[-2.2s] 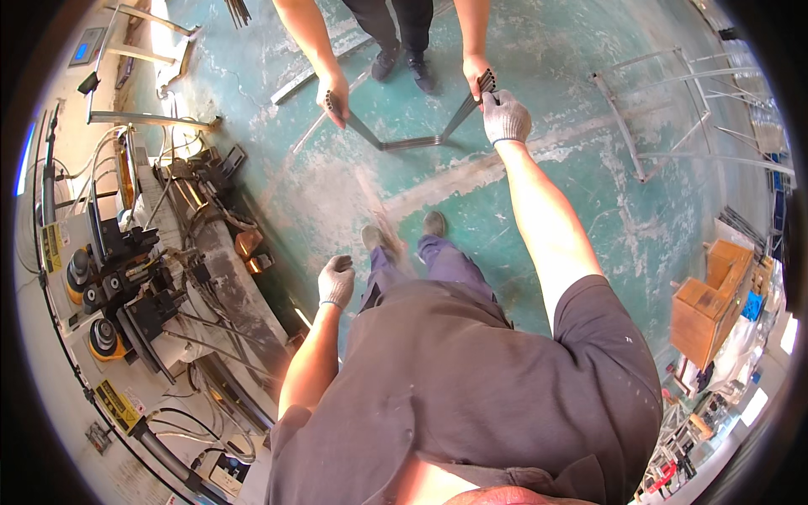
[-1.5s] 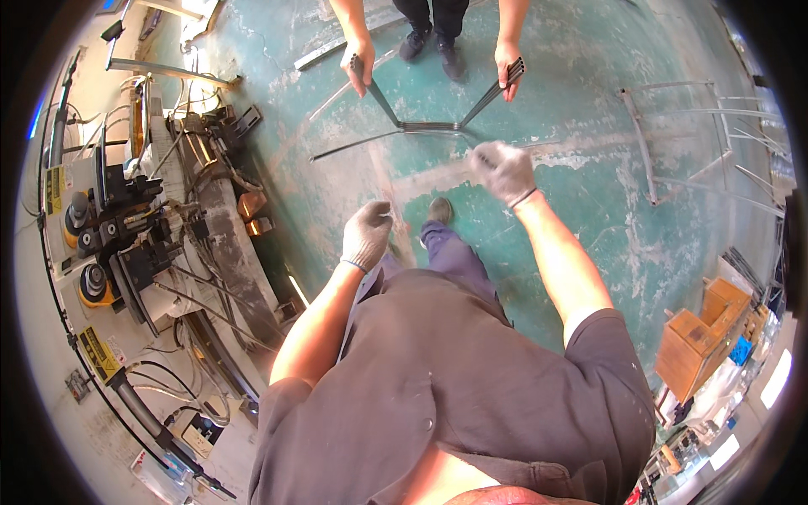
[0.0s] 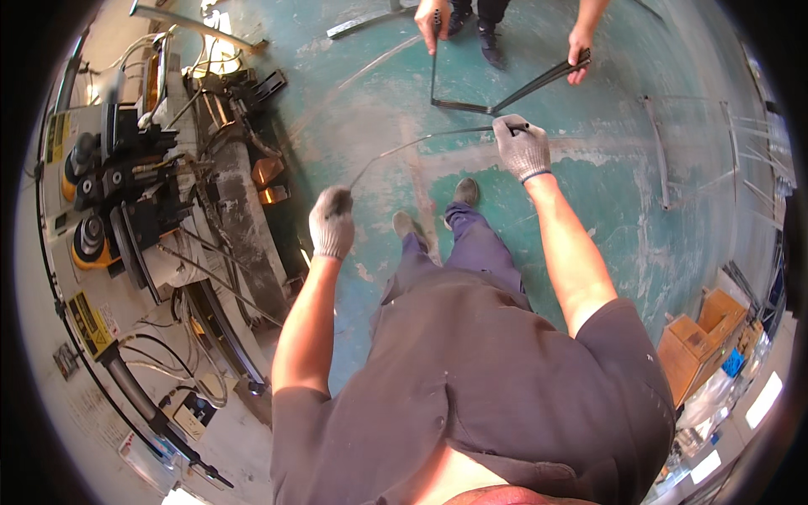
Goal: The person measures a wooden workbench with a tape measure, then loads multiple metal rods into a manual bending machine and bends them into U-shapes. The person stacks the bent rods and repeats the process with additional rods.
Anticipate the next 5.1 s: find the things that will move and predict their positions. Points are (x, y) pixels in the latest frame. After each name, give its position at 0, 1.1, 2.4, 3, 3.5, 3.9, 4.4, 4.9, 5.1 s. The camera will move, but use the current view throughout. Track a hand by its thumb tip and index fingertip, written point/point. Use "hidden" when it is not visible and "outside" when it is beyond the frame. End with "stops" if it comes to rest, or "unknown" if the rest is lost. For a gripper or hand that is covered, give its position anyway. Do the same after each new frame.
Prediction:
single U-shaped metal rod: (423, 138) (493, 90) (492, 83) hidden hidden hidden hidden hidden hidden
left hand: (349, 197)/(350, 193) (423, 80)/(417, 75) (423, 85)/(415, 80) (414, 154)/(408, 150) (427, 154)/(423, 149) (426, 167)/(420, 161) (418, 171)/(416, 167) (411, 180)/(407, 172) (409, 180)/(405, 173)
right hand: (503, 118)/(502, 124) (562, 95)/(562, 106) (555, 80)/(559, 92) (529, 162)/(533, 173) (524, 169)/(527, 177) (526, 187)/(532, 196) (524, 196)/(530, 203) (521, 200)/(526, 206) (519, 201)/(524, 207)

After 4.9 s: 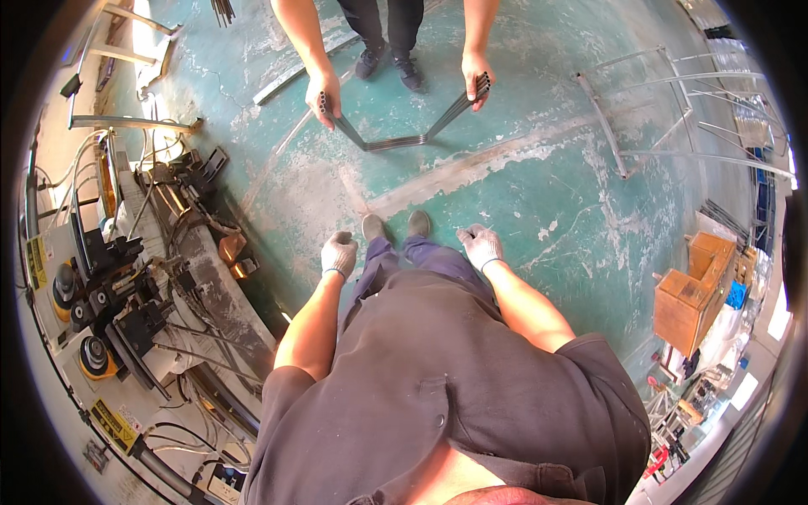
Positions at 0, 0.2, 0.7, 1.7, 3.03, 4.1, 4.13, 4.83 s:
bundle of U-shaped metal rods: (394, 143) (394, 143) (394, 143) (394, 143) (383, 183) (362, 138) (362, 133) (378, 96)
left hand: (353, 242)/(348, 234) (351, 243)/(347, 235) (348, 236)/(345, 229) (340, 257)/(335, 251) (336, 237)/(329, 222) (436, 225)/(448, 215) (443, 224)/(456, 215) (436, 203)/(444, 205)
right hand: (460, 232)/(467, 235) (458, 233)/(466, 236) (460, 216)/(466, 219) (475, 209)/(482, 202) (432, 154)/(441, 166) (382, 177)/(405, 179) (383, 175)/(407, 177) (400, 169)/(431, 137)

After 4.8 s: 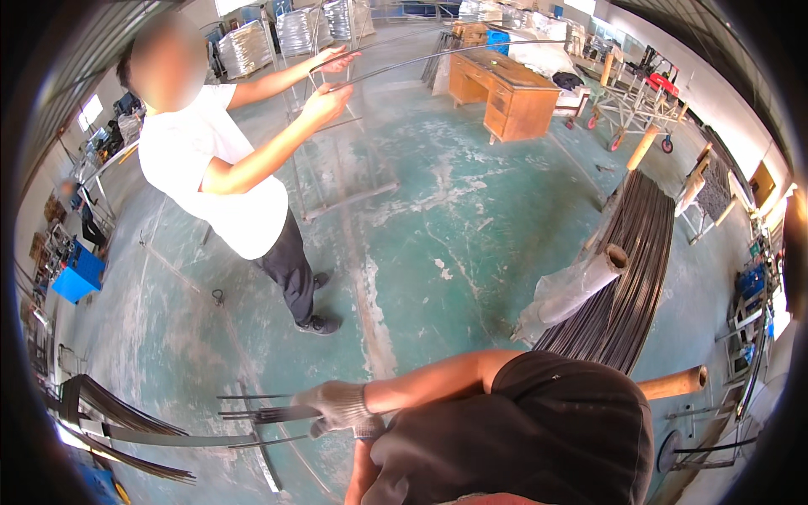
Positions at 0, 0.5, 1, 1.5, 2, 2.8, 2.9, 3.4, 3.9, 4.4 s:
bundle of U-shaped metal rods: (288, 413) (348, 391) (272, 401) (198, 388) (131, 388) (122, 409) (118, 408) (114, 426) (135, 446) hidden
left hand: (366, 403)/(371, 395) (289, 392)/(294, 398) (215, 399)/(229, 398) (142, 459)/(145, 455) (135, 477)/(130, 471) (133, 458)/(136, 453) (134, 452)/(136, 452) (230, 468)/(235, 467) (297, 437)/(300, 436) (388, 362)/(388, 363)
right hand: (316, 435)/(300, 409) (420, 378)/(420, 368) (341, 339)/(334, 330) (186, 256)/(173, 250) (81, 289)/(69, 277) (90, 426)/(86, 429) (96, 430)/(93, 431) (88, 430)/(84, 421) (89, 429)/(80, 423) (271, 474)/(269, 476)

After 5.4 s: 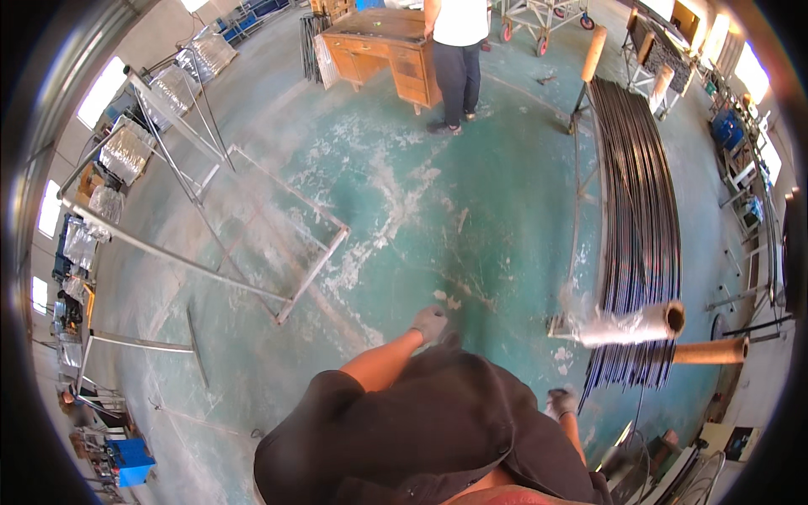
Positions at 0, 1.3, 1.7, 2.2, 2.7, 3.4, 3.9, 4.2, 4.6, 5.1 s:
left hand: (445, 317)/(444, 318) (348, 184)/(347, 187) (322, 187)/(322, 192) (310, 152)/(311, 155) (324, 128)/(324, 132) (329, 115)/(329, 119) stops
right hand: (550, 392)/(549, 391) (471, 202)/(475, 203) (439, 187)/(444, 193) (401, 118)/(404, 123) (412, 140)/(416, 146) (389, 129)/(392, 137) (389, 122)/(393, 129) stops

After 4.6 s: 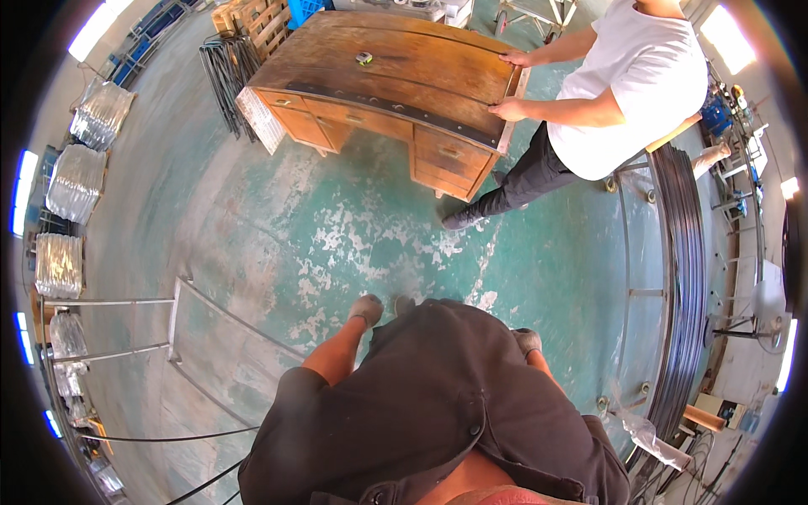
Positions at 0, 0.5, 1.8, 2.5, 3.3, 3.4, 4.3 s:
left hand: (381, 305)/(377, 303) (383, 307)/(381, 305) (386, 315)/(383, 312) (388, 315)/(385, 311) (382, 317)/(382, 319) (383, 321)/(383, 322) (476, 332)/(472, 334)
right hand: (512, 334)/(512, 334) (511, 335)/(511, 335) (511, 339)/(513, 339) (511, 338)/(514, 338) (515, 340)/(514, 342) (519, 345)/(521, 344) (576, 328)/(573, 331)

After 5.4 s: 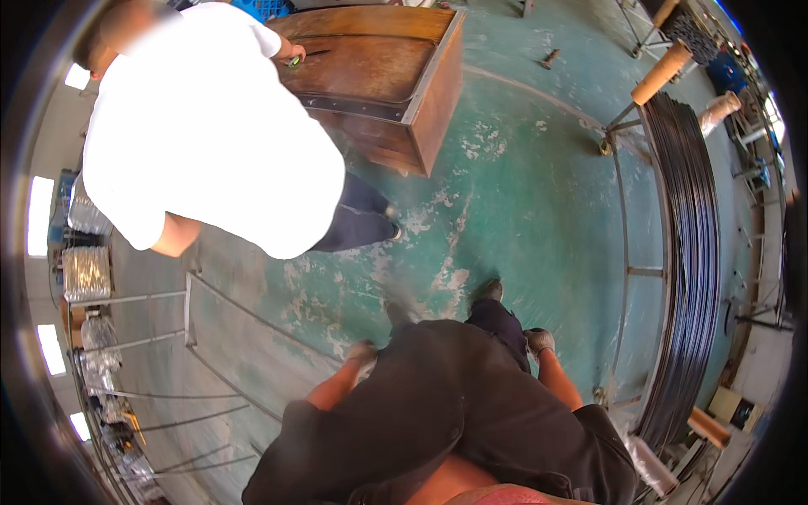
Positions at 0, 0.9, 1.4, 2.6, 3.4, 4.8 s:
left hand: (374, 348)/(375, 347) (433, 200)/(430, 202) (394, 165)/(393, 170) (328, 97)/(312, 97) (328, 98)/(316, 99) (525, 170)/(523, 179)
right hand: (525, 334)/(525, 336) (524, 156)/(525, 158) (439, 70)/(433, 68) (350, 49)/(341, 38) (353, 50)/(342, 39) (436, 26)/(424, 21)

